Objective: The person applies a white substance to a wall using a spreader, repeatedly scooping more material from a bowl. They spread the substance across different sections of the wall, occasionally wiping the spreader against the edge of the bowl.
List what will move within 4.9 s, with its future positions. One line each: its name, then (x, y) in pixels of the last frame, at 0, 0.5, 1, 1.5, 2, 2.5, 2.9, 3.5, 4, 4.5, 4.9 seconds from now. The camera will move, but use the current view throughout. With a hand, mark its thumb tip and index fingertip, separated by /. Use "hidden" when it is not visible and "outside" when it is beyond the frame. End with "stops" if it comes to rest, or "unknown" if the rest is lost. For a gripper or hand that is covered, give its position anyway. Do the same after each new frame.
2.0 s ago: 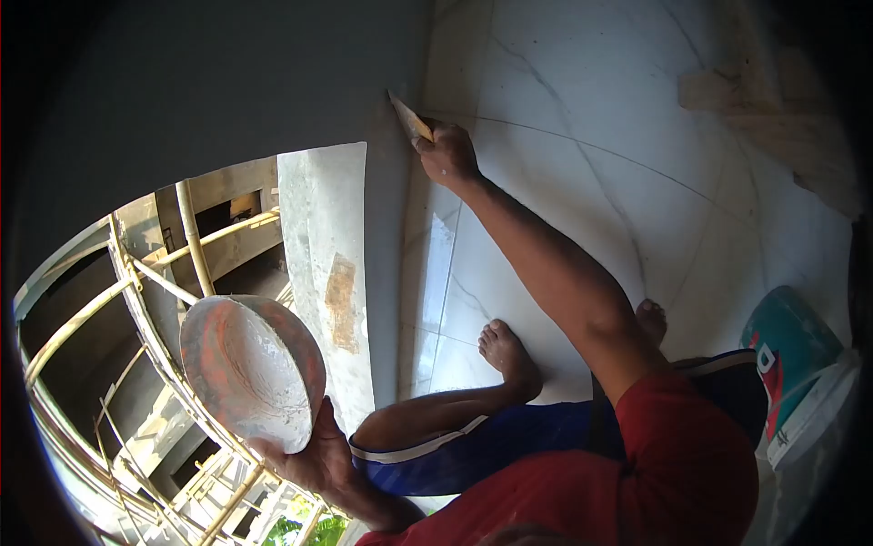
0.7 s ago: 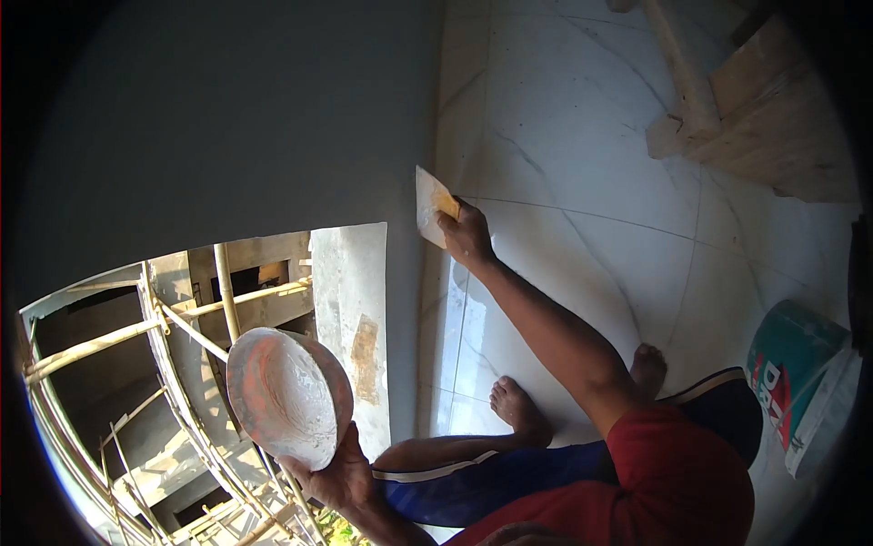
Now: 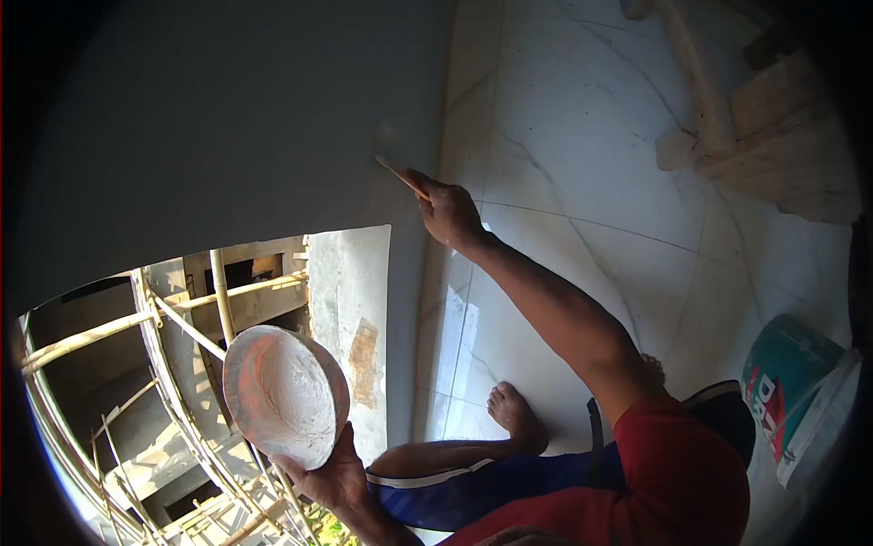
yellow plastic putty spreader: (404, 179) (394, 155) (412, 85) (428, 93) (403, 118) (414, 100) (398, 91) (477, 199) (440, 131) (459, 135) (431, 144)
right hand: (426, 194)/(415, 169) (406, 176)/(403, 162) (421, 101)/(417, 85) (433, 96)/(435, 90) (422, 122)/(412, 110) (425, 116)/(421, 97) (405, 104)/(404, 92) (486, 196)/(484, 184) (442, 146)/(441, 139) (462, 140)/(466, 140) (437, 155)/(437, 149)

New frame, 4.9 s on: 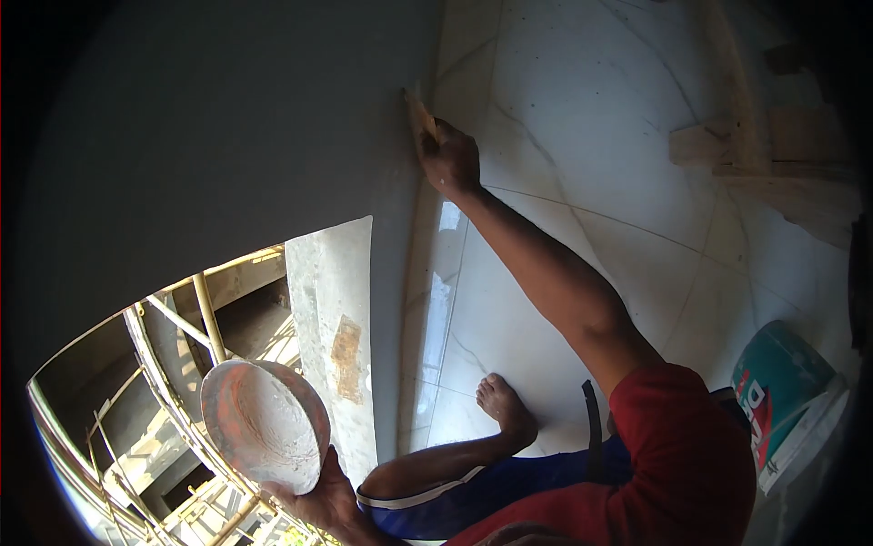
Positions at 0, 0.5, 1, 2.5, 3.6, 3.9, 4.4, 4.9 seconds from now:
orange bowl of white putty: (265, 425) (265, 425) (263, 428) (267, 421) (271, 441) (271, 450) (268, 447) (265, 442)
yellow plastic putty spreader: (420, 120) (425, 120) (437, 105) (434, 126) (458, 171) (467, 165) (429, 106) (413, 105)
left hand: (263, 479)/(270, 440) (258, 487)/(269, 441) (263, 483)/(266, 445) (259, 487)/(267, 443) (269, 503)/(270, 455) (272, 511)/(272, 467) (264, 507)/(266, 462) (263, 495)/(267, 461)
right hand: (427, 133)/(427, 125) (423, 124)/(426, 122) (442, 105)/(445, 108) (439, 142)/(438, 133) (475, 170)/(469, 156) (478, 176)/(475, 153) (426, 126)/(433, 117) (416, 136)/(413, 113)

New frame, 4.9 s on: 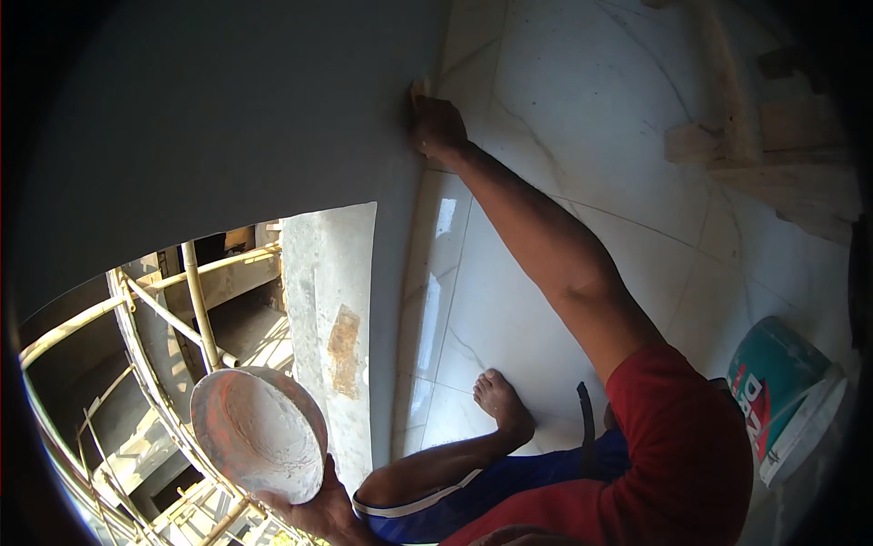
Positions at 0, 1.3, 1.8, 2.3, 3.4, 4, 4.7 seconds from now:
orange bowl of white putty: (259, 433) (262, 413) (263, 423) (263, 434) (275, 445) (285, 476) (300, 467)
yellow plastic putty spreader: (419, 98) (428, 121) (448, 101) (432, 117) (486, 167) (514, 144) (435, 278)
left hand: (257, 489)/(261, 454) (258, 475)/(264, 435) (252, 492)/(260, 446) (260, 496)/(259, 457) (272, 515)/(274, 455) (281, 543)/(279, 485) (292, 537)/(293, 476)
right hand: (422, 128)/(419, 106) (443, 142)/(439, 137) (455, 112)/(454, 110) (442, 135)/(439, 127) (501, 173)/(493, 159) (545, 177)/(534, 124) (488, 345)/(482, 249)

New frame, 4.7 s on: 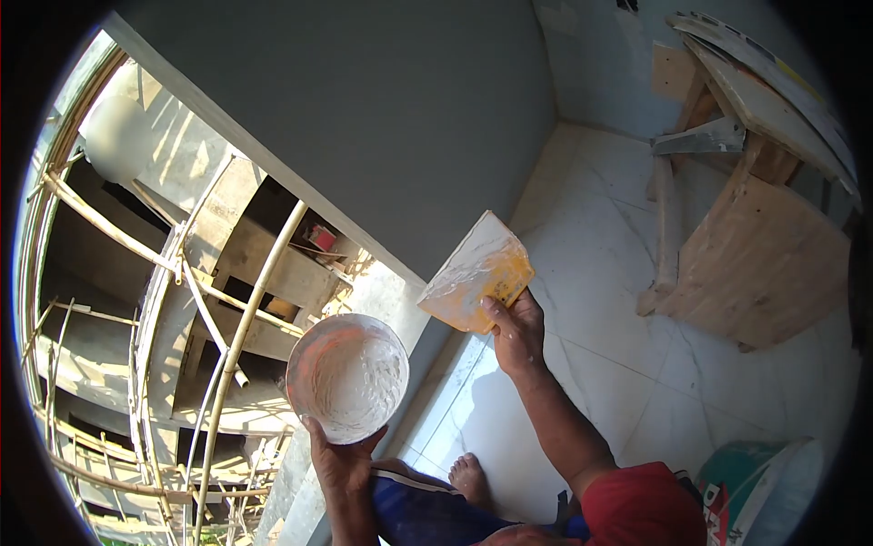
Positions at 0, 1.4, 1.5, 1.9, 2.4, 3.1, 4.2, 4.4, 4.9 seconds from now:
orange bowl of white putty: (346, 378) (332, 379) (321, 385) (328, 385) (345, 380) (344, 379) (360, 380) stops
yellow plastic putty spreader: (477, 276) (538, 261) (544, 266) (479, 309) (417, 338) (392, 404) (414, 371) (404, 381) (376, 381)
left hand: (301, 417)/(326, 393) (295, 420)/(313, 396) (289, 427)/(303, 402) (292, 418)/(306, 401) (308, 410)/(330, 396) (340, 425)/(345, 405) (354, 426)/(345, 392) (355, 427)/(347, 393) (355, 418)/(350, 388)
right hand: (487, 300)/(492, 276) (544, 276)/(553, 258) (551, 279)/(559, 262) (486, 326)/(491, 309) (423, 362)/(423, 349) (417, 414)/(395, 401) (447, 355)/(420, 352) (434, 368)/(403, 366) (400, 376)/(384, 365)

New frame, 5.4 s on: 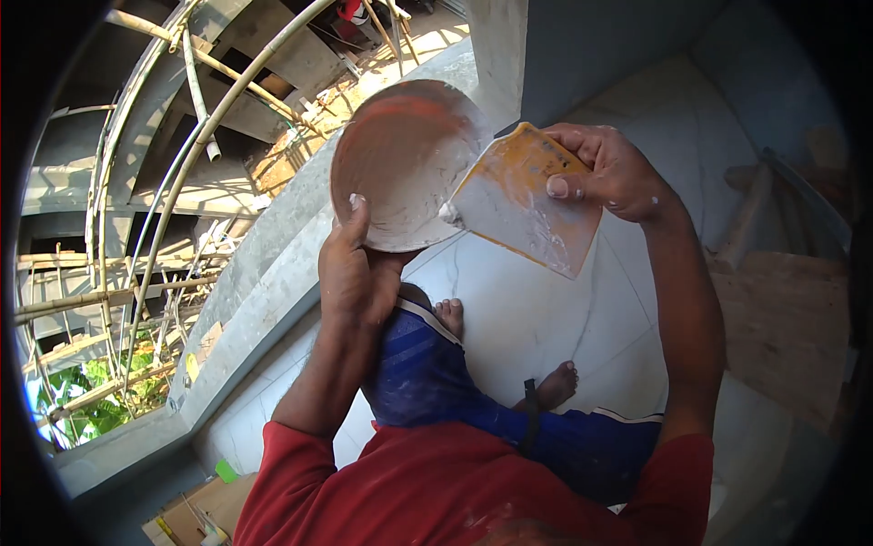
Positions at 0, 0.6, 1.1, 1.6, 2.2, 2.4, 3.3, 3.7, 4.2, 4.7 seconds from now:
orange bowl of white putty: (408, 165) (312, 188) (301, 191) (290, 193) (291, 194) (288, 194) (290, 190) (291, 188) (295, 187) (299, 185)
yellow plastic putty spreader: (525, 198) (506, 201) (474, 178) (477, 186) (479, 179) (464, 179) (455, 181) (473, 182) (465, 174) (471, 186)
left hand: (362, 195)/(379, 182) (285, 224)/(294, 210) unknown
right hand: (546, 185)/(524, 150) (510, 207)/(509, 201) (461, 192)/(469, 188) (470, 201)/(472, 196) (472, 195)/(475, 189) (456, 195)/(466, 182) (449, 199)/(459, 184) (469, 197)/(471, 188) (454, 189)/(457, 186) (471, 201)/(470, 199)

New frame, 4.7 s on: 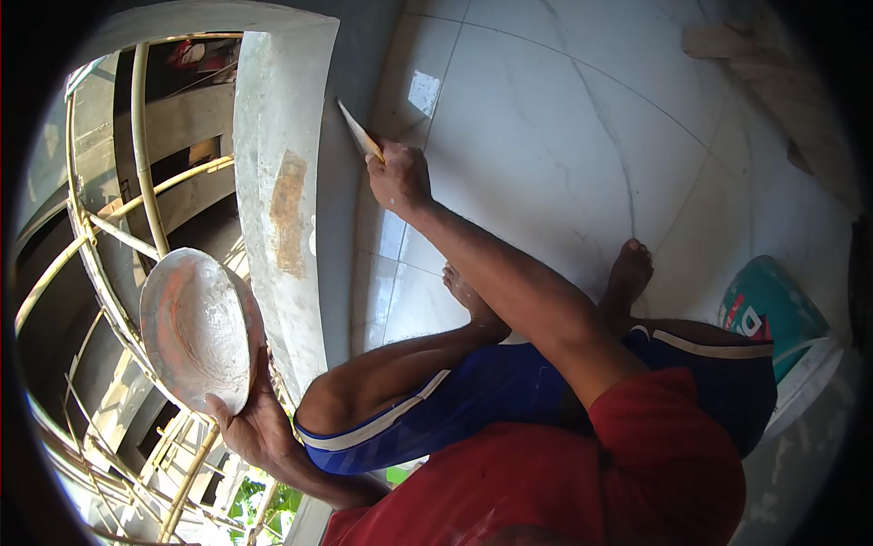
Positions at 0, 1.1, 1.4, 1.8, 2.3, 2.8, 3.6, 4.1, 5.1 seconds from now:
orange bowl of white putty: (201, 330) (213, 326) (212, 326) (211, 319) (319, 196) (507, 95) (507, 139) (402, 220) (242, 404)
yellow plastic putty spreader: (360, 132) (377, 96) (351, 131) (357, 111) (464, 13) (600, 98) (618, 147) (473, 262) (355, 250)
left hand: (205, 391)/(215, 354) (209, 387)/(221, 351) (210, 386)/(223, 353) (210, 383)/(224, 346) (274, 274)/(278, 227) (468, 169)/(440, 94) (484, 247)/(463, 155) (387, 310)/(373, 236) (282, 452)/(270, 403)
right hand: (374, 150)/(374, 146) (385, 114)/(384, 104) (365, 154)/(356, 129) (368, 137)/(368, 116) (499, 13)/outside (655, 105)/(622, 85) (633, 144)/(603, 116) (492, 251)/(463, 223) (361, 272)/(364, 253)

